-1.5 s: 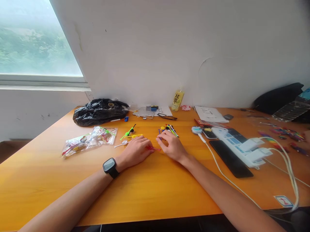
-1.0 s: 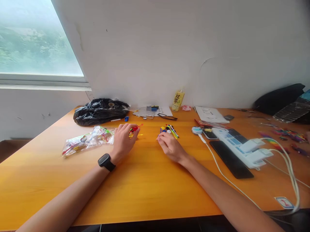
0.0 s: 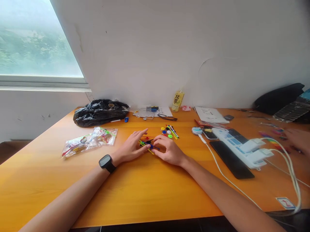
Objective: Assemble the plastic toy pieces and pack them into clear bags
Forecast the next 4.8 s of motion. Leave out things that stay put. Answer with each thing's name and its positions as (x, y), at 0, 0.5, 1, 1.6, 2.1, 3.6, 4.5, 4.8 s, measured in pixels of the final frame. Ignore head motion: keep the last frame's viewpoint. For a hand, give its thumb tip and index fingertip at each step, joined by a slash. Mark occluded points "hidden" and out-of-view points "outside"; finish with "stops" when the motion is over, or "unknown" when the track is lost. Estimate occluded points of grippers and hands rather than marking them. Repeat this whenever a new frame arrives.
white plastic disc-and-stick toy: (127, 143) (127, 143) (140, 149) (141, 147) (141, 147) (142, 148) (143, 148) (140, 146)
left hand: (149, 146)/(149, 129) (141, 134)/(144, 129) (151, 154)/(152, 138) (151, 151)/(153, 140) (152, 151)/(152, 141) (152, 152)/(154, 141) (149, 150)/(152, 135) (145, 147)/(150, 137)
right hand: (153, 149)/(153, 149) (151, 153)/(146, 144) (156, 146)/(150, 142) (153, 151)/(149, 140) stops

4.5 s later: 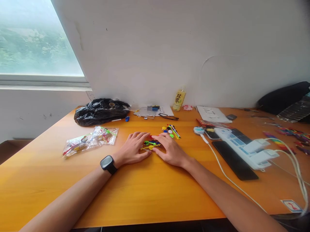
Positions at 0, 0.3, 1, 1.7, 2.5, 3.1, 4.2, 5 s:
small clear zip bag: hidden hidden hidden hidden hidden (122, 93) (140, 114) (141, 116)
left hand: (150, 150)/(153, 135) (146, 147)/(151, 136) (145, 146)/(149, 137) (150, 148)/(151, 138) (135, 126)/(135, 119) (130, 92)/(130, 88) (135, 114)/(149, 110) (144, 131)/(156, 112)
right hand: (154, 149)/(150, 137) (155, 148)/(151, 139) (154, 149)/(153, 139) (155, 148)/(151, 139) (155, 145)/(152, 136) (159, 135)/(158, 125) (153, 114)/(152, 115) (154, 134)/(149, 127)

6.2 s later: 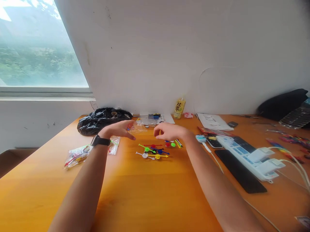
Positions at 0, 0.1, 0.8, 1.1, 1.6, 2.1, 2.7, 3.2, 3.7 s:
red plastic disc-and-stick toy: (153, 146) (153, 146) (155, 137) (160, 110) (142, 120) (138, 126) (133, 132) (136, 132) hidden
blue plastic disc-and-stick toy: (160, 151) (160, 151) (160, 151) (160, 151) (160, 151) (160, 151) (162, 130) (148, 119) (137, 121)
small clear zip bag: (136, 127) (136, 126) (133, 121) (139, 121) (143, 118) (144, 119) (143, 122) (143, 122) (141, 113)
left hand: (136, 138)/(139, 122) (135, 137)/(138, 120) (140, 131)/(142, 115) (142, 131)/(145, 116) (145, 126)/(148, 112) (145, 127)/(145, 112) (146, 125)/(147, 117) (147, 125)/(151, 119) (140, 117)/(148, 107)
right hand: (157, 141)/(154, 139) (154, 145)/(152, 143) (150, 135)/(147, 133) (165, 107)/(167, 107) (158, 109)/(156, 108) (156, 151)/(151, 146) (164, 122)/(163, 121) (156, 113)/(154, 113) (158, 122)/(156, 122)

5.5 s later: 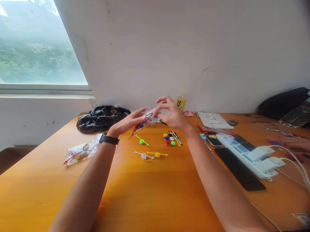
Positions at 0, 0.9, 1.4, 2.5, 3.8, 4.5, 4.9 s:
blue plastic disc-and-stick toy: hidden (143, 120) (139, 122) (148, 130) (147, 125) (138, 118) (137, 119)
black plastic disc-and-stick toy: hidden (138, 117) (135, 119) (147, 129) (145, 127) (136, 117) (135, 117)
green plastic disc-and-stick toy: (142, 141) (141, 142) (164, 110) (155, 119) (153, 119) (143, 119) (142, 119)
small clear zip bag: (145, 119) (140, 113) (139, 115) (150, 123) (147, 121) (140, 114) (140, 115)
right hand: (156, 114)/(155, 116) (141, 143)/(139, 139) (161, 107)/(162, 108) (156, 111)/(155, 111) (156, 112)/(156, 114) (151, 132)/(152, 134) (153, 154)/(149, 152)

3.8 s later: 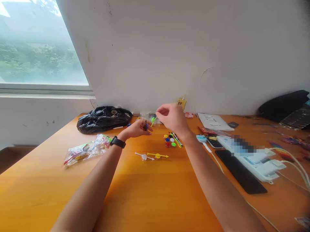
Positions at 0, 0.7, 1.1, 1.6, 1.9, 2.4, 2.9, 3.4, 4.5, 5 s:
blue plastic disc-and-stick toy: (147, 126) (138, 119) (137, 120) (142, 125) (144, 127) (145, 128) (145, 126) (143, 126) hidden hidden
black plastic disc-and-stick toy: (145, 128) (136, 118) (135, 118) (142, 123) (144, 125) (144, 127) (144, 127) (143, 125) hidden hidden
green plastic disc-and-stick toy: (153, 120) (143, 120) (142, 120) (147, 126) (149, 128) (149, 129) (150, 128) (148, 127) stops
yellow plastic disc-and-stick toy: (158, 156) (158, 156) (158, 156) (158, 107) (156, 107) (154, 112) (156, 120) (151, 127) stops
white plastic disc-and-stick toy: (144, 157) (144, 157) (144, 157) (144, 157) (144, 157) (144, 157) (144, 157) (144, 157) (154, 114) (151, 123)
small clear zip bag: (147, 122) (139, 115) (140, 116) (147, 121) stops
left hand: (152, 134)/(154, 128) (148, 120)/(146, 117) (148, 122)/(146, 119) (152, 130)/(151, 126) (154, 133)/(154, 127) (153, 136)/(154, 129) (154, 135)/(152, 129) (153, 132)/(151, 128) (151, 133)/(150, 129) (153, 134)/(150, 130)
right hand: (156, 113)/(156, 115) (151, 133)/(152, 135) (152, 156)/(149, 153) (167, 102)/(167, 102) (163, 103)/(161, 104) (160, 107)/(157, 109) (158, 116)/(157, 118) (157, 112)/(157, 116) (155, 107)/(158, 109) (152, 116)/(155, 121)

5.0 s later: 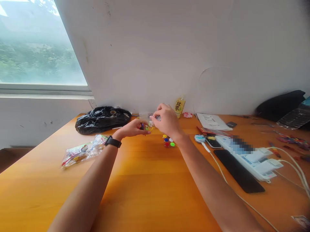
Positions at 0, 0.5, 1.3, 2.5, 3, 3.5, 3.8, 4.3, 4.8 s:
red plastic disc-and-stick toy: hidden (145, 135) (147, 135) (150, 131) (150, 130) (147, 130) (148, 130) (148, 131) (146, 129)
blue plastic disc-and-stick toy: hidden (144, 128) (148, 131) (151, 128) (150, 126) (148, 126) (150, 127) (149, 127) (148, 125)
green plastic disc-and-stick toy: (147, 128) (152, 132) (155, 130) (157, 126) (156, 126) (154, 124) (155, 125) (154, 126) (153, 123)
yellow plastic disc-and-stick toy: (150, 128) (155, 131) (157, 130) (161, 126) (159, 126) (158, 125) stops
white plastic disc-and-stick toy: (151, 123) (154, 126) (155, 126) (158, 122) (157, 122) (156, 121) (156, 121) (156, 122) (154, 120)
small clear zip bag: (146, 123) (148, 127) (151, 127) (154, 124) (153, 124) (151, 123) stops
left hand: (152, 134)/(150, 130) (151, 132)/(153, 126) (148, 112)/(147, 114) (145, 111)/(147, 110) (149, 112)/(148, 113) (143, 111)/(147, 110) (148, 112)/(147, 108) (147, 113)/(144, 113) (144, 109)/(141, 111)
right hand: (152, 116)/(154, 121) (156, 119)/(156, 122) (157, 116)/(157, 114) (166, 107)/(162, 111) (161, 111)/(162, 110) (162, 109)/(161, 109) (160, 110)/(160, 109) (160, 109)/(159, 109) (163, 107)/(160, 108)

